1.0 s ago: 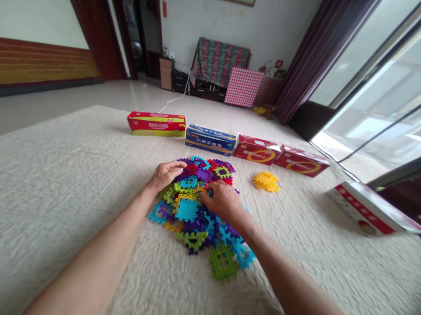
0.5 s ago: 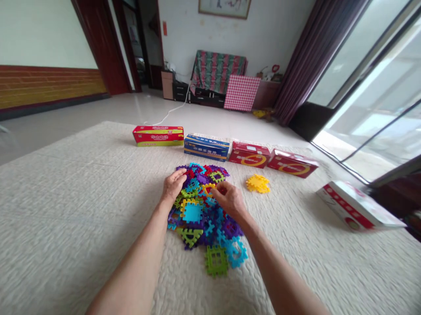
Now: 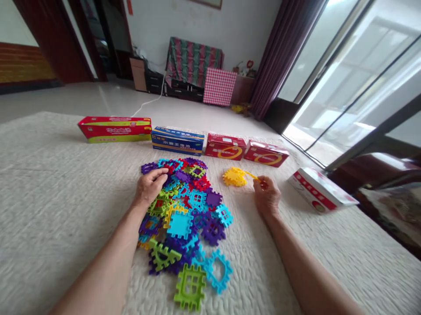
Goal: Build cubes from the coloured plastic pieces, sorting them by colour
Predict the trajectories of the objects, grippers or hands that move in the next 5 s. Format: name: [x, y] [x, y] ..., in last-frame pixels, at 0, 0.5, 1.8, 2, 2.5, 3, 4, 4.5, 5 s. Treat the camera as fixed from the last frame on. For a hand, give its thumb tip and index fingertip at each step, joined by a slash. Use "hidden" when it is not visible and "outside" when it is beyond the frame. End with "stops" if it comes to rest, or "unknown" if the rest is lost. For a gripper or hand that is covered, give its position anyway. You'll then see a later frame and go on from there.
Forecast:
yellow plastic frame piece: [176, 213] [176, 213] [173, 220] [178, 216] [204, 175] [204, 191] [232, 174] hidden hidden
left hand: [166, 177]/[168, 171] [169, 174]/[170, 170] [169, 175]/[172, 171] [169, 175]/[172, 171] [170, 175]/[172, 171] [170, 175]/[172, 170] [168, 173]/[170, 169] [162, 169]/[163, 165] [162, 169]/[164, 166]
right hand: [257, 180]/[257, 180] [207, 195]/[202, 194] [180, 214]/[175, 215] [182, 208]/[177, 210] [206, 178]/[206, 177] [210, 196]/[200, 185] [227, 172]/[225, 164] [169, 228]/[162, 232] [163, 234]/[154, 242]

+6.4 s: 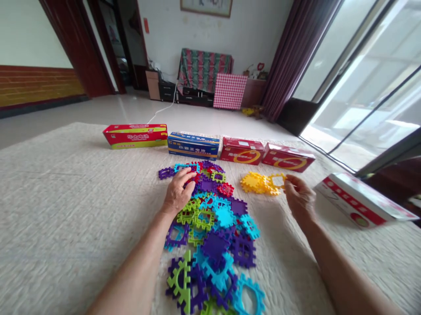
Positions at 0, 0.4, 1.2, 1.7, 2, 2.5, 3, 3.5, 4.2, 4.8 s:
pile of multicoloured plastic pieces: [209, 229] [209, 229] [206, 226] [204, 232] [202, 230] [201, 234] [199, 234] [197, 228] stops
left hand: [194, 181]/[198, 176] [201, 187]/[201, 192] [178, 172]/[178, 169] [179, 172]/[180, 169] stops
right hand: [286, 181]/[285, 177] [241, 191]/[235, 185] [209, 186]/[200, 180] [207, 190]/[202, 180] [231, 267]/[220, 223] [223, 220]/[220, 203] outside/[213, 239] [211, 281]/[207, 228] [211, 275]/[207, 231] [230, 222]/[229, 205]

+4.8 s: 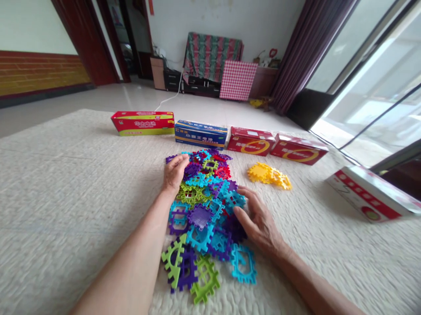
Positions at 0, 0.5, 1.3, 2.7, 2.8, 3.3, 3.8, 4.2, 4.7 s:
yellow plastic piece with opening: hidden hidden hidden hidden hidden hidden [299, 193] [303, 195] [299, 177]
pile of multicoloured plastic pieces: [205, 213] [213, 209] [226, 220] [294, 206] stops
left hand: [189, 159]/[189, 156] [199, 162]/[200, 160] [221, 193]/[225, 184] [279, 186]/[277, 178] [279, 187]/[277, 178] [283, 185]/[277, 178] [281, 189]/[277, 182] [281, 187]/[274, 179] [278, 182]/[273, 177]
right hand: [237, 208]/[237, 193] [249, 216]/[245, 201] [246, 215]/[238, 202] [298, 201]/[291, 184] [297, 202]/[292, 183] [298, 203]/[292, 186] [293, 201]/[291, 184] [297, 203]/[294, 188] [298, 183]/[293, 172]

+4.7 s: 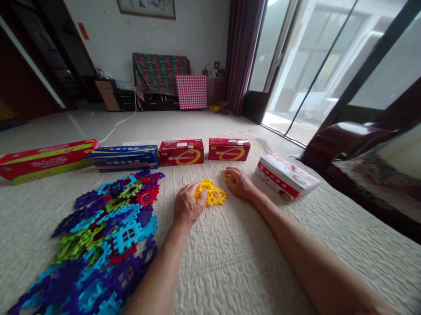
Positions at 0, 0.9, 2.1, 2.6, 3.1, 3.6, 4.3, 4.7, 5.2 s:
yellow solid square piece: hidden hidden [207, 186] [203, 187] [204, 181] [204, 190] [226, 173] stops
left hand: [203, 190]/[202, 184] [199, 190]/[202, 182] [195, 188]/[196, 182] [190, 187]/[193, 182] stops
right hand: [230, 182]/[224, 172] [206, 193]/[200, 189] [227, 179]/[220, 172] [209, 188]/[205, 181] [213, 181]/[208, 180] [214, 194]/[201, 187] [229, 176]/[221, 169] [227, 179]/[218, 171] [225, 205]/[209, 195]

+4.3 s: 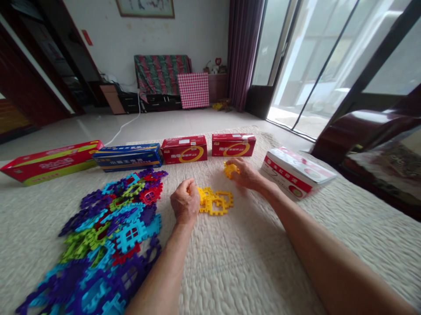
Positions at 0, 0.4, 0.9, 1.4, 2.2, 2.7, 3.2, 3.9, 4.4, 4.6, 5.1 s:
yellow square piece with cutout: [218, 202] [218, 202] [218, 201] [228, 174] [228, 167] [228, 167] stops
yellow square frame piece: [225, 200] [225, 200] [225, 200] [225, 200] [225, 200] [225, 200] [225, 200] [223, 201] [232, 196] [233, 195] [231, 186]
left hand: [192, 185]/[194, 181] [191, 185]/[195, 181] [192, 184]/[195, 180] [192, 184]/[195, 180] [192, 185]/[196, 181] [192, 185]/[195, 181] [192, 185]/[194, 180] [206, 190]/[209, 184] [211, 195]/[212, 187] stops
right hand: [234, 173]/[226, 165] [232, 175]/[223, 167] [231, 202]/[214, 192] [230, 184]/[226, 171] [225, 171]/[230, 161] [225, 171]/[228, 165] [218, 200]/[214, 187] [227, 209]/[219, 196] [237, 204]/[227, 192] [232, 202]/[229, 184] [230, 192]/[231, 179]

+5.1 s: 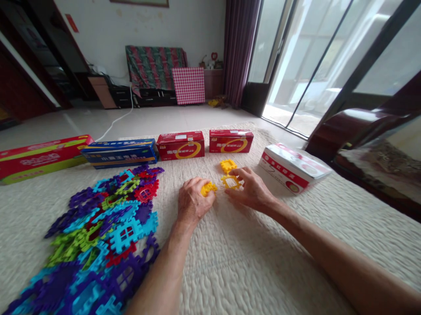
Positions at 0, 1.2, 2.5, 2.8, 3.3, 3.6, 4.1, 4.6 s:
yellow square frame piece: [231, 182] [227, 163] [230, 166] [230, 166] [230, 166] hidden hidden hidden
yellow solid square piece: [208, 187] [202, 185] [200, 195] [199, 195] [229, 160] [229, 162] stops
left hand: [210, 190]/[211, 183] [206, 182]/[205, 176] [182, 181]/[183, 172] [180, 181]/[179, 171] [182, 181]/[180, 172] [183, 181]/[181, 172] [179, 180]/[179, 171] [176, 179]/[174, 170]
right hand: [228, 188]/[229, 175] [224, 170]/[228, 156] [212, 198]/[196, 184] [201, 207]/[192, 193] [233, 165]/[226, 156] [235, 167]/[227, 158] [210, 194]/[197, 185] [205, 200]/[190, 193]

